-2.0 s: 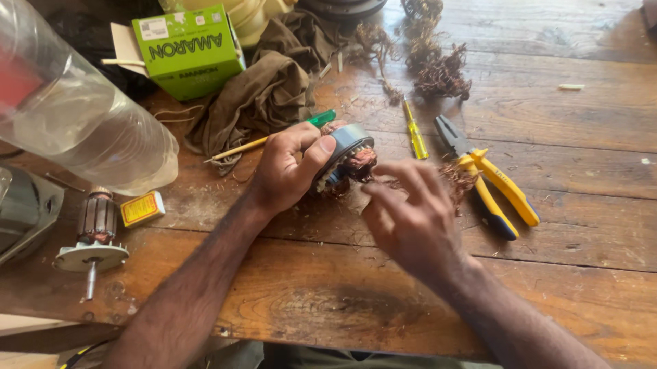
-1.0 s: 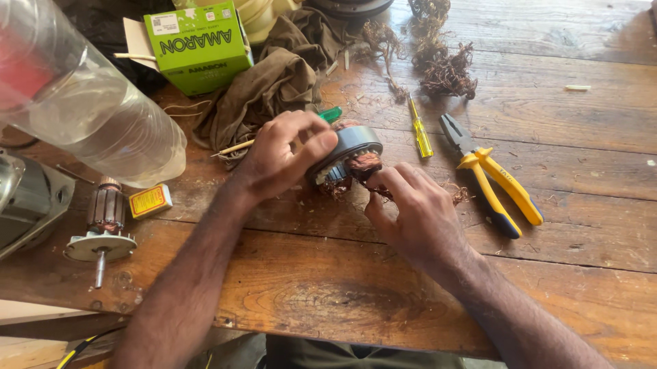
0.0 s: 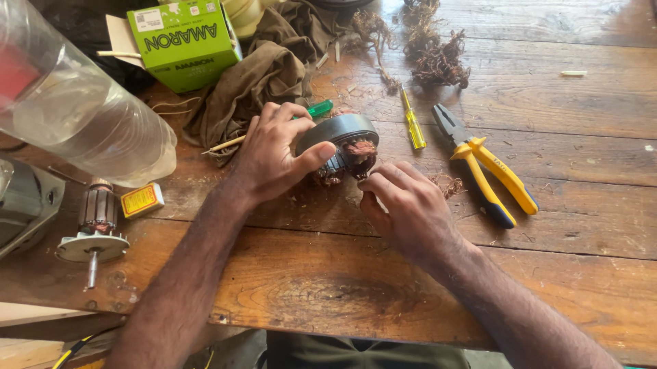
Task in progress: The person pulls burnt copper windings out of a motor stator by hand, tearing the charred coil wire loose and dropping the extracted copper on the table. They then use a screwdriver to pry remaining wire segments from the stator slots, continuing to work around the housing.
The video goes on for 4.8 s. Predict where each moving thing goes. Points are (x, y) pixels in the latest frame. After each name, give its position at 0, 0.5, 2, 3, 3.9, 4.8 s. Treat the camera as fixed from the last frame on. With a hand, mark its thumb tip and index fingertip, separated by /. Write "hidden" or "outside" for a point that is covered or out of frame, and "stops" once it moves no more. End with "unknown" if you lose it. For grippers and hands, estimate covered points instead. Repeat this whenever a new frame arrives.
yellow tester screwdriver: (412, 122) (412, 122) (412, 122) (457, 126) (394, 157) (381, 175)
tangled strand of burnt copper wire: (445, 186) (448, 183) (419, 192) stops
left hand: (328, 152)/(311, 134) (329, 154)/(334, 131) (329, 150)/(338, 138) (345, 163)/(340, 140) (343, 155)/(344, 129) (345, 160)/(344, 135)
right hand: (365, 199)/(365, 189) (368, 198)/(366, 181) (418, 145)/(414, 131) (473, 118)/(487, 115) (406, 159)/(404, 152) (388, 189)/(388, 176)

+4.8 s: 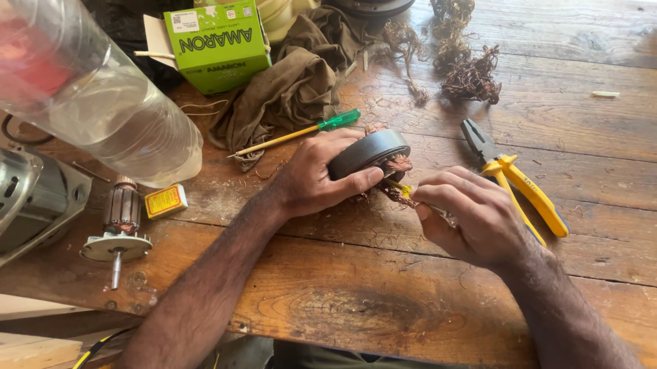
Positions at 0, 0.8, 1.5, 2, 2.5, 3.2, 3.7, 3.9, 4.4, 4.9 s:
yellow tester screwdriver: (413, 195) (423, 177) (420, 186) (426, 170) (429, 166) (488, 164) (419, 219) (408, 200) stops
tangled strand of burnt copper wire: (411, 203) (411, 203) (411, 203) (411, 203) (411, 203) (384, 103) (348, 89) (342, 98) stops
left hand: (376, 178)/(373, 151) (375, 168)/(373, 152) (376, 177)/(373, 162) (378, 178)/(378, 150) (378, 177)/(378, 144) (370, 162)/(362, 123) (380, 159)/(353, 114) (381, 157)/(358, 128) (377, 151)/(360, 133) (377, 154)/(363, 135)
right hand: (418, 209)/(419, 197) (447, 169)/(435, 170) (443, 184)/(430, 189) (448, 145)/(432, 162) (449, 139)/(432, 164) (557, 128)/(504, 153) (412, 211)/(421, 204) (391, 204)/(399, 184) (394, 202)/(413, 189) (394, 198)/(412, 198)

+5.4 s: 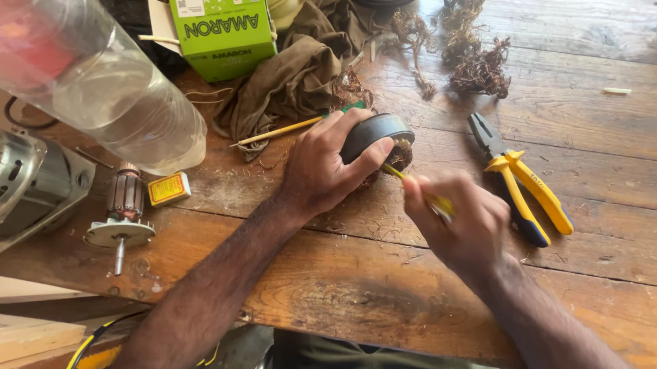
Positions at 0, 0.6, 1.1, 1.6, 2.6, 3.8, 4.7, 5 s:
yellow tester screwdriver: (421, 191) (414, 190) (430, 186) (400, 185) (422, 190) (415, 179) (438, 204) (430, 191)
left hand: (386, 145)/(372, 125) (384, 145)/(373, 124) (377, 143)/(355, 132) (359, 129)/(357, 130) (355, 127)/(355, 131) (354, 125)/(354, 140) (347, 120)/(357, 134) (346, 119)/(351, 142)
right hand: (403, 185)/(422, 188) (396, 191)/(413, 191) (411, 183)/(427, 181) (390, 194)/(394, 175) (408, 187)/(419, 184) (412, 171)/(405, 164) (452, 171)/(435, 191) (432, 174)/(431, 186)

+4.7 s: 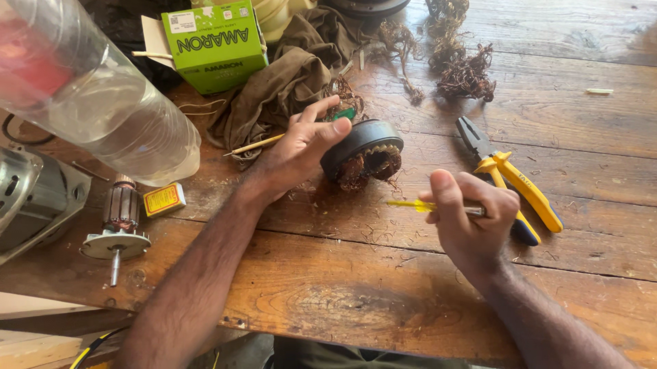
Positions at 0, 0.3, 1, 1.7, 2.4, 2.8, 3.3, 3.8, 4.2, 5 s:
yellow tester screwdriver: (431, 207) (422, 194) (411, 190) (409, 192) (407, 194) (400, 193) (397, 193) (399, 196) (400, 201) (389, 192)
right hand: (443, 174)/(428, 194) (424, 177)/(424, 189) (397, 181)/(407, 183) (395, 188)/(402, 185) (394, 190)/(399, 184) (384, 192)/(390, 182) (378, 196)/(385, 181) (384, 193)/(394, 194) (386, 194)/(393, 194) (374, 191)/(381, 187)

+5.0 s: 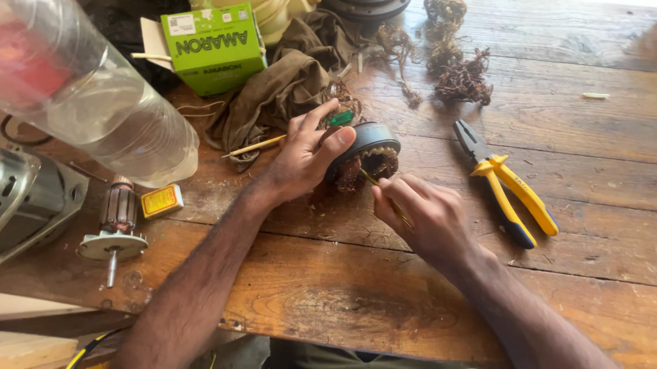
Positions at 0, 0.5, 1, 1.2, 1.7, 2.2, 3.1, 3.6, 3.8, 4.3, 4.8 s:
yellow tester screwdriver: (388, 196) (392, 191) (373, 219) (375, 224) (378, 227) (371, 216) (411, 193) (463, 159) (444, 177) (417, 189) (411, 195)
left hand: (344, 137)/(347, 137) (343, 138)/(349, 141) (344, 138)/(345, 138) (342, 136)/(344, 141) (340, 137)/(345, 138) (341, 141)/(344, 146) (350, 147)/(356, 140) (348, 146)/(354, 146) (351, 144)/(354, 137) (362, 157)/(367, 135) (365, 163)/(369, 149)
right hand: (374, 195)/(381, 190) (404, 190)/(395, 180) (360, 199)/(364, 189) (368, 208)/(367, 195) (358, 213)/(365, 183) (364, 212)/(370, 196) (390, 174)/(404, 161) (427, 147)/(434, 154) (408, 163)/(428, 140) (396, 175)/(421, 153) (394, 173)/(398, 158)

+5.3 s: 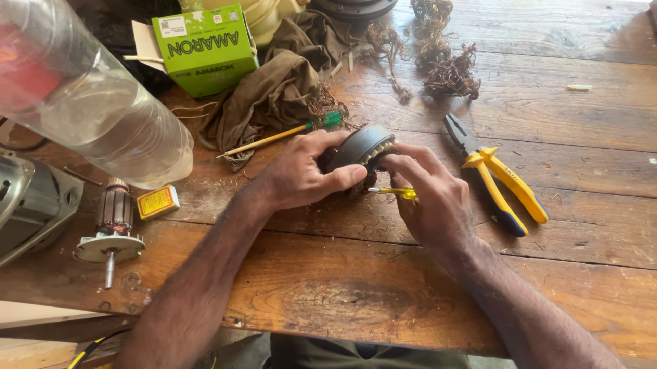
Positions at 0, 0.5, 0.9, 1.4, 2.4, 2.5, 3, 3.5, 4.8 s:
yellow tester screwdriver: (400, 192) (401, 189) (383, 194) (394, 187) (387, 202) (386, 200) (386, 196) (407, 191) (419, 176)
left hand: (356, 175)/(360, 152) (370, 168)/(356, 143) (368, 162)/(351, 142) (368, 169)/(355, 149) (370, 201)/(355, 154) (369, 197)/(358, 149) (365, 193)/(362, 153) stops
right hand: (394, 174)/(384, 158) (398, 177)/(384, 145) (394, 183)/(393, 152) (386, 189)/(389, 172) (379, 203)/(375, 174) (384, 204)/(374, 175) (369, 200)/(371, 177) (380, 180)/(390, 154) (393, 182)/(407, 188)

